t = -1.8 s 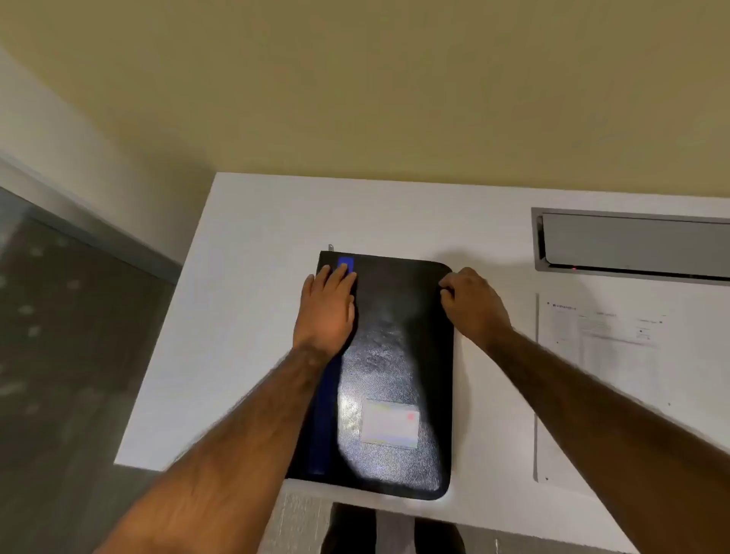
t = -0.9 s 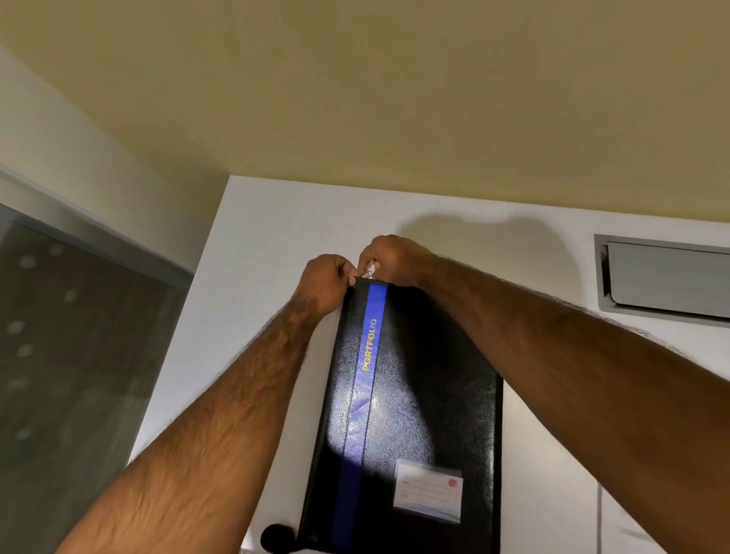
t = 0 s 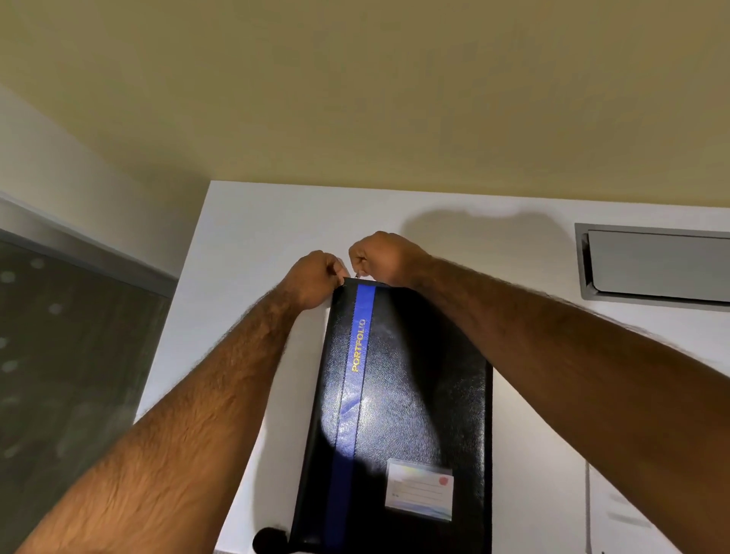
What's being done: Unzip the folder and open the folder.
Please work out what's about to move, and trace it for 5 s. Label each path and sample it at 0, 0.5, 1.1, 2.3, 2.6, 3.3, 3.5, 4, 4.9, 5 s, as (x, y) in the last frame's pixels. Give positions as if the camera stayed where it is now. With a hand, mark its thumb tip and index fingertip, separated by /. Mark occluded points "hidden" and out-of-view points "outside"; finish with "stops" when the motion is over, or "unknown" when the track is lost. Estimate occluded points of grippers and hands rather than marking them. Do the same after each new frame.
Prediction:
black zip portfolio folder with blue stripe: (401, 411) (403, 411) (402, 411) (392, 406) (393, 408) (395, 417) (391, 421) (395, 402) (395, 382) (395, 377)
left hand: (332, 280)/(341, 283) (354, 272)/(351, 270) (363, 280)/(373, 279) (342, 280)/(352, 288) (346, 280)/(352, 290) (461, 298)/(475, 299) (462, 299)/(469, 299) (447, 279)/(456, 281) (482, 393)/(483, 379) (484, 401)/(488, 390)
right hand: (372, 266)/(364, 275) (371, 263)/(365, 270) (385, 260)/(370, 268) (462, 281)/(449, 284) (486, 320)/(477, 320) (494, 321)/(481, 323) (491, 322)/(479, 323) (498, 385)/(482, 384) (545, 468)/(535, 475) (545, 463)/(536, 473)

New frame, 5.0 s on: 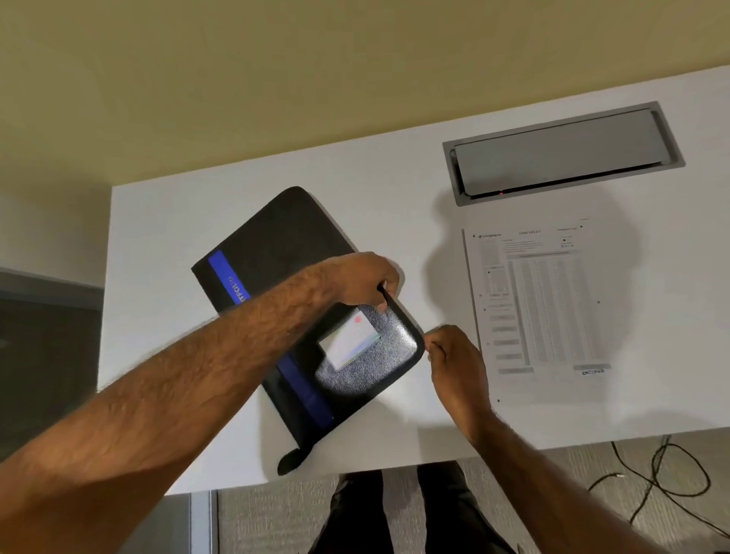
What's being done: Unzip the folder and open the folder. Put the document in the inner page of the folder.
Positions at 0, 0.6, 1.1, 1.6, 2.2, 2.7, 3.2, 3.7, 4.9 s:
black zip portfolio folder with blue stripe: (306, 311) (305, 306) (304, 299) (289, 314) (236, 360) (249, 340) (252, 335) stops
left hand: (380, 308)/(384, 300) (375, 296)/(380, 292) (369, 287)/(371, 280) (318, 332)/(284, 346) (77, 429)/(65, 387) (104, 389)/(98, 369) (165, 345)/(129, 336) (192, 356)/(160, 345) (505, 345)/(490, 291)
right hand: (438, 344)/(428, 352) (375, 419)/(368, 416) (321, 472)/(316, 466) (401, 355)/(397, 359) (392, 308)/(384, 294) (403, 337)/(404, 307) (361, 358)/(384, 317) (354, 361)/(375, 320) (575, 252)/(584, 217)

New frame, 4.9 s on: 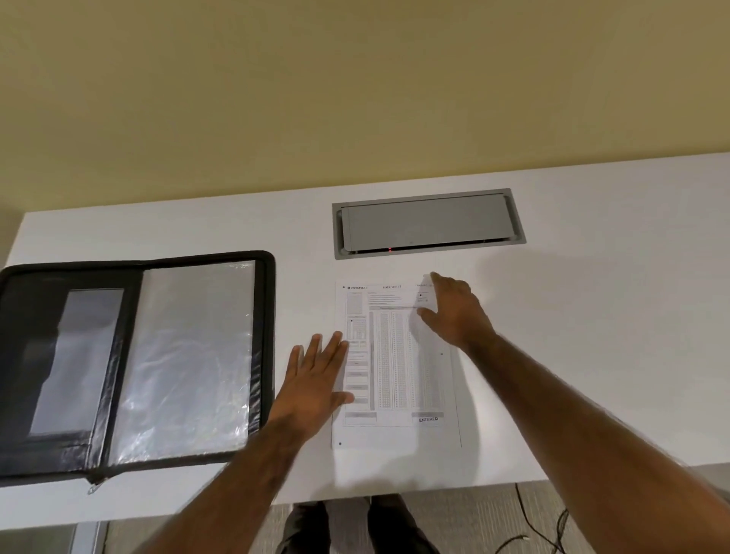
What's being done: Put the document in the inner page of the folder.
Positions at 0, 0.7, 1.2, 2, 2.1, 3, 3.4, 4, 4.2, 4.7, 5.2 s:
white printed OMR document sheets: (394, 358) (388, 339) (405, 275) (394, 300) (395, 300) (263, 283) (178, 221) (164, 152) (162, 149) (138, 146) (135, 152)
left hand: (352, 390)/(342, 338) (346, 334)/(312, 305) (354, 292)/(355, 266) (354, 306)/(351, 281) (353, 305)/(349, 281) (204, 269)/(210, 254) (88, 238)/(89, 224) (175, 291)/(169, 278) (171, 284)/(170, 285) (173, 276)/(179, 272) (165, 279)/(163, 282)
right hand: (419, 309)/(432, 279) (427, 346)/(419, 326) (445, 303)/(446, 281) (434, 316)/(431, 297) (435, 316)/(431, 297) (295, 204)/(288, 201) (179, 153)/(174, 153) (172, 108)/(181, 111) (172, 106)/(183, 111) (151, 102)/(165, 108) (152, 111)/(162, 116)

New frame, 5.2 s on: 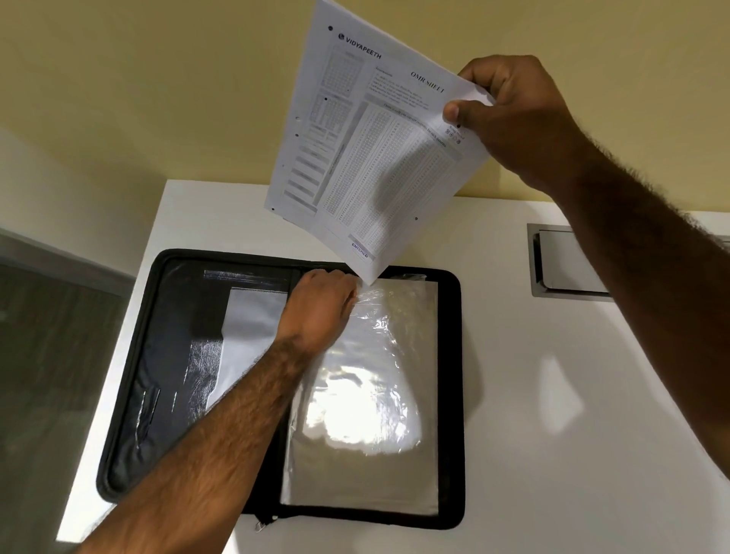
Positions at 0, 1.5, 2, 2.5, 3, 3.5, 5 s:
white printed OMR document sheets: (374, 146) (374, 169) (391, 194) (396, 205) (399, 220) (395, 233) (364, 360)
left hand: (347, 295)/(348, 299) (340, 291)/(349, 287) (318, 295)/(328, 293) (308, 288)/(314, 285) (298, 280)/(307, 279) (392, 320)/(390, 313) (436, 281)/(435, 283)
right hand: (451, 104)/(446, 109) (439, 120)/(434, 123) (440, 128)/(434, 125) (448, 142)/(443, 137) (452, 165)/(447, 163) (444, 171)/(437, 168) (384, 263)/(372, 271)

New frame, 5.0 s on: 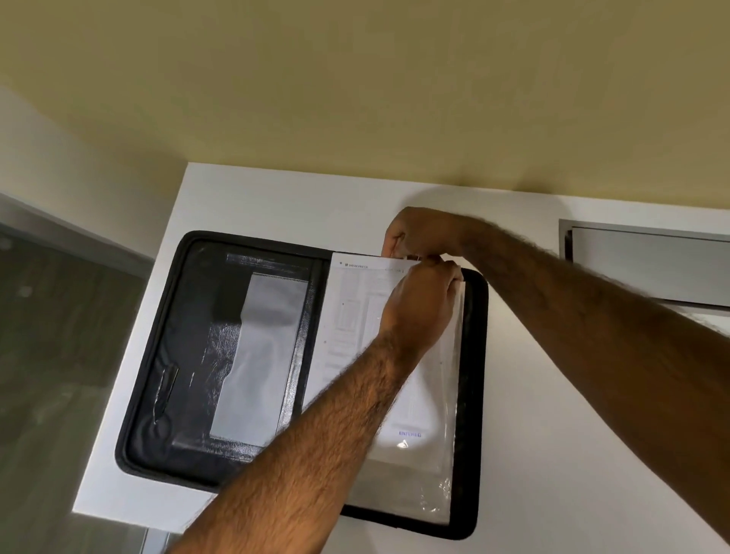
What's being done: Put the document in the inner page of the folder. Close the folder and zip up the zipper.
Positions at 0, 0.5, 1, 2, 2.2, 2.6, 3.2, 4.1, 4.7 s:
black zip portfolio folder with blue stripe: (306, 371) (306, 371) (306, 371) (293, 398) (296, 410) (301, 442) (383, 415) (404, 404) (396, 401)
white printed OMR document sheets: (379, 354) (378, 394) (379, 399) (374, 414) (379, 425) (389, 466) (446, 451) hidden hidden
right hand: (404, 254)/(391, 263) (393, 285)/(394, 288) (403, 259)/(400, 264) (468, 468)/(479, 437) (474, 471)/(479, 441) (484, 459)/(480, 460) (487, 434)/(486, 436) (517, 471)/(504, 480) (281, 543)/(307, 534)

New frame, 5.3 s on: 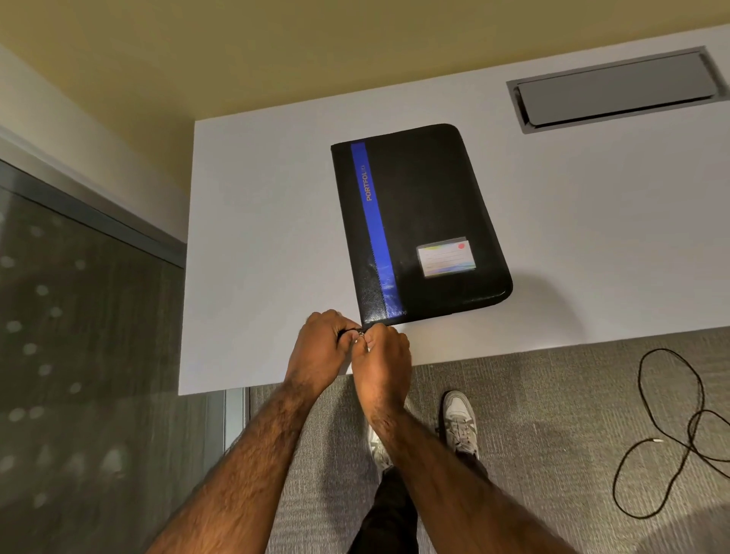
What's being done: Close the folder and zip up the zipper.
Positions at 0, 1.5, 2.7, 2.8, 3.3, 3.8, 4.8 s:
black zip portfolio folder with blue stripe: (415, 223) (416, 225) (415, 224) (410, 220) (421, 204) (425, 202) (436, 228)
left hand: (351, 333)/(363, 334) (360, 340)/(362, 342) (363, 338)/(370, 339) (369, 336)/(376, 336) (511, 267)/(532, 263) (514, 254)/(511, 270) (531, 309)/(528, 304)
right hand: (362, 337)/(366, 344) (462, 314)/(461, 320) (520, 255)/(513, 262) (519, 245)/(513, 254) (526, 236)/(523, 244) (535, 233)/(532, 245) (487, 129)/(484, 130)

